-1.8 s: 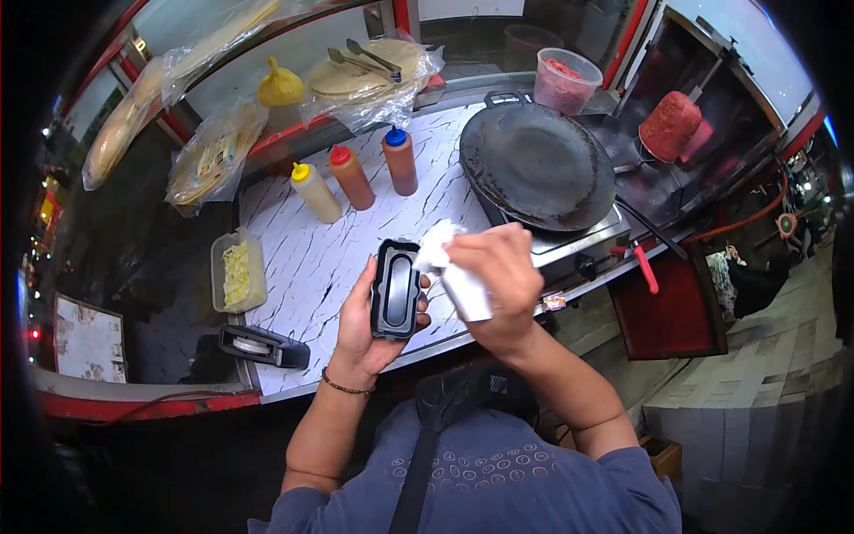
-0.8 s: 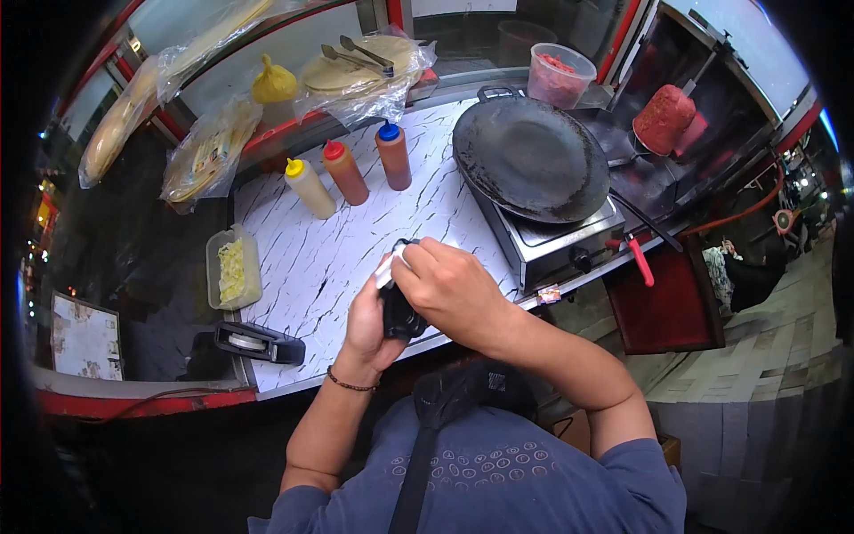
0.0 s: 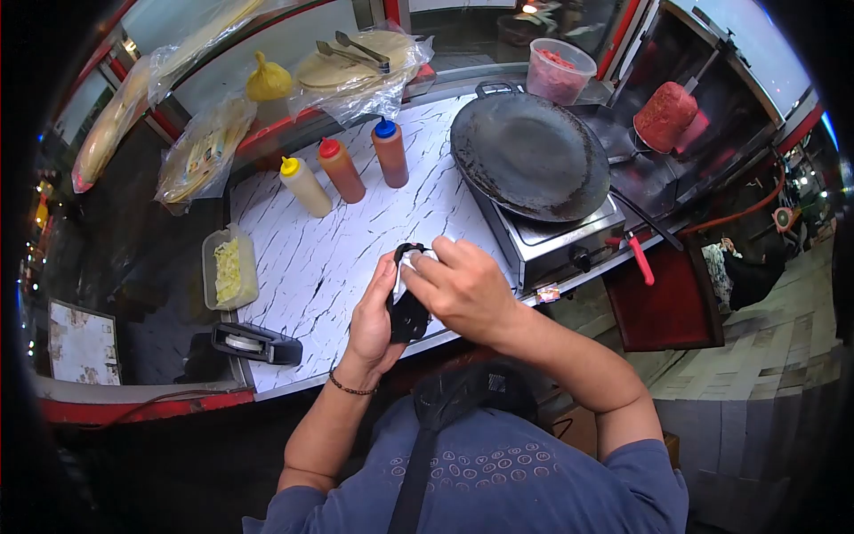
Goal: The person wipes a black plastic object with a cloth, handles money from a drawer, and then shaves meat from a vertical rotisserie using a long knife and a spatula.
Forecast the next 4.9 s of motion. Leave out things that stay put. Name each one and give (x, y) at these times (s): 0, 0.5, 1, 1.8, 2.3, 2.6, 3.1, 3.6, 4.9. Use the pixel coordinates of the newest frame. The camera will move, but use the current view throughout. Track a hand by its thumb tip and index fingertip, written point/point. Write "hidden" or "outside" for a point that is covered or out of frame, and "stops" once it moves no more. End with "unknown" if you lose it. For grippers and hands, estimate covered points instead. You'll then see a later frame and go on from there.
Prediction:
black plastic case: (407, 304) (401, 275) (404, 294) (414, 300) (408, 278) (411, 274) (415, 293) (413, 290) (403, 307)
white wiping cloth: (411, 266) (390, 324) (404, 256) (415, 268) (404, 321) (413, 315) (440, 267) (392, 305) (437, 360)
left hand: (386, 257)/(412, 242) (379, 255)/(405, 239) (383, 253)/(403, 238) (393, 259)/(415, 247) (386, 253)/(408, 238) (380, 255)/(410, 240) (388, 262)/(427, 258) (389, 264)/(421, 259) (371, 283)/(404, 269)
right hand: (423, 289)/(412, 271) (415, 317)/(409, 312) (423, 268)/(410, 252) (433, 278)/(426, 264) (420, 326)/(416, 318) (425, 322)/(425, 311) (463, 276)/(455, 267) (417, 308)/(415, 305) (464, 362)/(459, 347)

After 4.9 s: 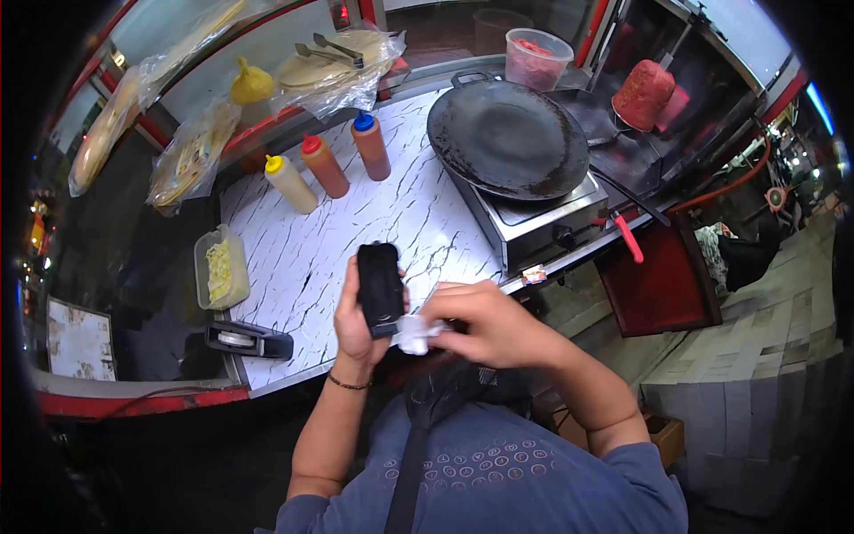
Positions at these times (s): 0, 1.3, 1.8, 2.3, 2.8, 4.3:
black plastic case: (382, 287) (499, 383) (538, 334) (545, 295) hidden hidden
red cash drawer: hidden (498, 327) (511, 320) (516, 334) (513, 326) hidden
left hand: (349, 264)/(381, 249) (498, 372)/(489, 360) (533, 325)/(533, 316) (542, 285)/(541, 281) (544, 344)/(544, 346) (562, 298)/(549, 296)
right hand: (442, 335)/(435, 320) (532, 306)/(523, 297) (539, 330)/(525, 318) (561, 364)/(536, 360) (556, 352)/(536, 349) (667, 212)/(663, 212)

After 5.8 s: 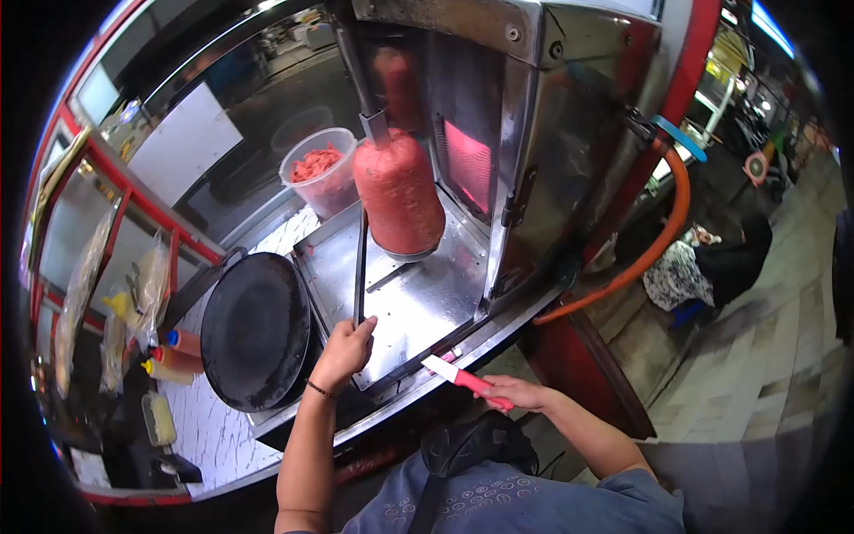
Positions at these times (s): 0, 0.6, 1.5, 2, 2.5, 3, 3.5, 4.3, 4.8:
long black spatula: (360, 274) (371, 272) (386, 273) (385, 260) (385, 256) (387, 266) (385, 258) (383, 252) (389, 263)
long red-handled knife: (438, 366) (543, 384) (372, 145) (369, 164) (362, 214) (363, 161) (371, 194) (423, 268) (387, 209)
left hand: (374, 314)/(367, 337) (380, 349)/(376, 370) (400, 343)/(399, 363) (397, 328)/(398, 348) (399, 324)/(398, 345) (404, 337)/(404, 356) (400, 326)/(399, 345) (398, 308)/(399, 331) (408, 336)/(412, 350)
right hand: (483, 386)/(476, 394) (634, 438)/(629, 437) (413, 267)/(418, 258) (415, 285)/(421, 272) (419, 300)/(425, 291) (410, 276)/(418, 266) (418, 299)/(426, 293) (479, 368)/(485, 358) (447, 334)/(454, 323)

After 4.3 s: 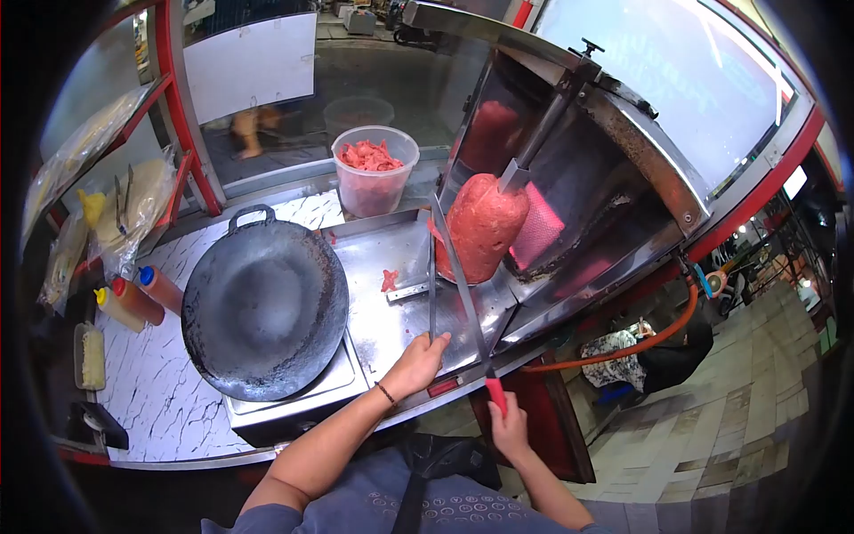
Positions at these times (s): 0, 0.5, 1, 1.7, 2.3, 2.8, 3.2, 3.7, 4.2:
long black spatula: (432, 274) (432, 285) (434, 285) (435, 280) (435, 282) (435, 276) (435, 275) (424, 285) (432, 301)
long red-handled knife: (466, 300) (473, 242) (463, 205) (451, 224) (459, 224) (447, 236) (443, 248) (467, 299) (477, 178)
left hand: (447, 331)/(437, 352) (448, 358)/(438, 371) (451, 357)/(440, 372) (453, 348)/(442, 364) (450, 357)/(440, 370) (453, 340)/(443, 357) (455, 328)/(449, 346) (429, 338)/(428, 363) (444, 376)/(432, 394)
right hand: (492, 398)/(497, 390) (492, 364)/(496, 356) (467, 331)/(474, 322) (470, 334)/(475, 328) (464, 329)/(470, 324) (466, 346)/(472, 341) (468, 356)/(474, 352) (502, 403)/(505, 395) (469, 304)/(474, 299)

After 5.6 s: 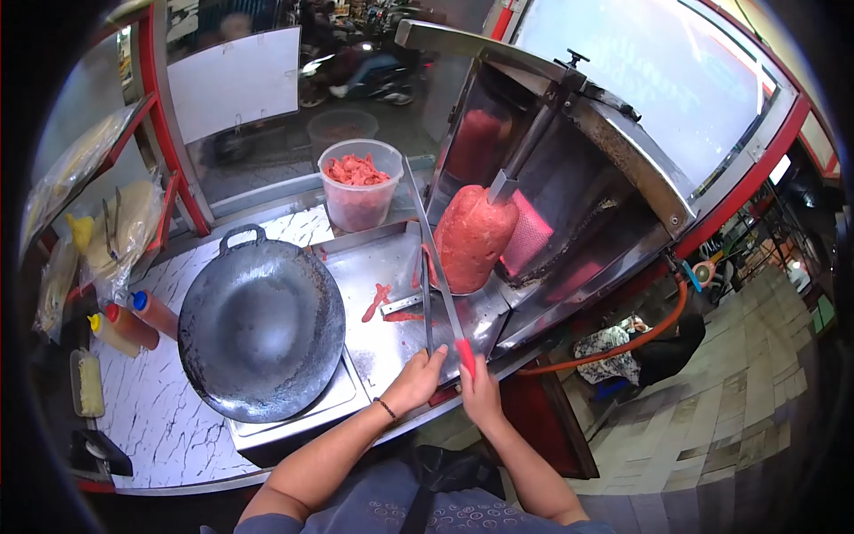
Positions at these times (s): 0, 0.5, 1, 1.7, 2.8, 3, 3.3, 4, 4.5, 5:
long black spatula: (426, 287) (422, 288) (419, 301) (427, 295) (428, 280) (426, 286) (418, 288) (415, 290) (417, 303) (425, 307)
long red-handled knife: (438, 267) (460, 334) (470, 242) (455, 267) (452, 309) (447, 293) (504, 343) (536, 338) (497, 277) (462, 245)
left hand: (444, 344)/(438, 368) (420, 322)/(431, 351) (430, 369)/(428, 394) (446, 363)/(440, 388) (444, 329)/(440, 355) (432, 321)/(439, 350) (412, 320)/(421, 348) (411, 326)/(418, 352) (428, 373)/(424, 399) (447, 380)/(437, 396)
right hand: (463, 368)/(469, 362) (504, 423)/(508, 415) (489, 363)/(492, 355) (465, 368)/(471, 355) (492, 391)/(497, 382) (500, 381)/(508, 375) (576, 416)/(583, 410) (625, 395)/(635, 389) (572, 387)/(571, 379) (467, 351)/(471, 347)

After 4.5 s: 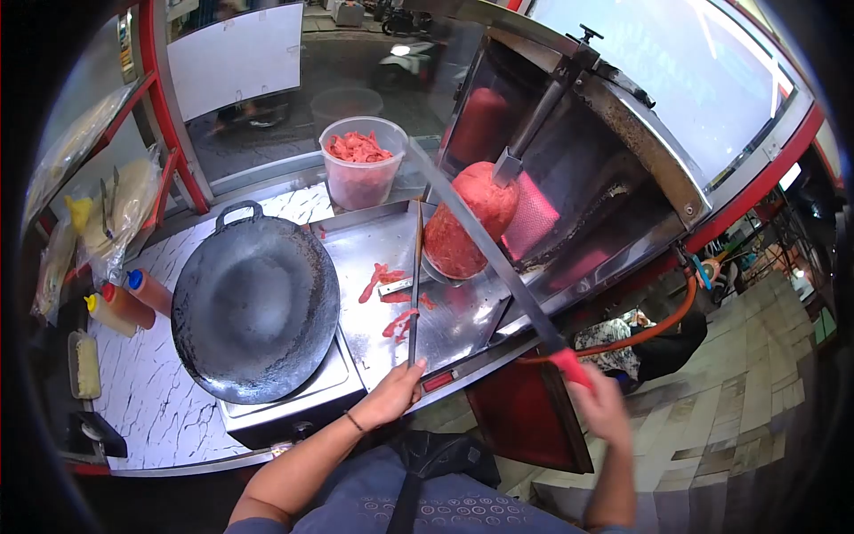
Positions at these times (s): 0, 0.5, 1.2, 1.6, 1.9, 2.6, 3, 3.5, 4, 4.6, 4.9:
long black spatula: (415, 284) (423, 289) (426, 274) (426, 268) (426, 260) (418, 267) (418, 268) (415, 272) stops
long red-handled knife: (499, 260) (464, 226) (455, 255) (450, 271) (451, 276) (513, 325) (531, 329) (534, 331) (522, 325) (546, 325) (540, 323)
left hand: (423, 358)/(418, 384) (442, 365)/(432, 382) (450, 342)/(439, 367) (450, 330)/(439, 354) (446, 313)/(438, 344) (416, 299)/(422, 328) (414, 305)/(420, 332) (410, 310)/(417, 337) (409, 313)/(415, 340) (409, 314)/(412, 341) (407, 317)/(409, 343)
right hand: (572, 380)/(572, 372) (465, 336)/(469, 332) (471, 356)/(477, 345) (476, 362)/(479, 354) (481, 367)/(486, 361) (591, 403)/(600, 396) (612, 397)/(623, 392) (618, 397)/(629, 394) (600, 393)/(608, 390) (632, 384)/(639, 377) (630, 384)/(635, 377)

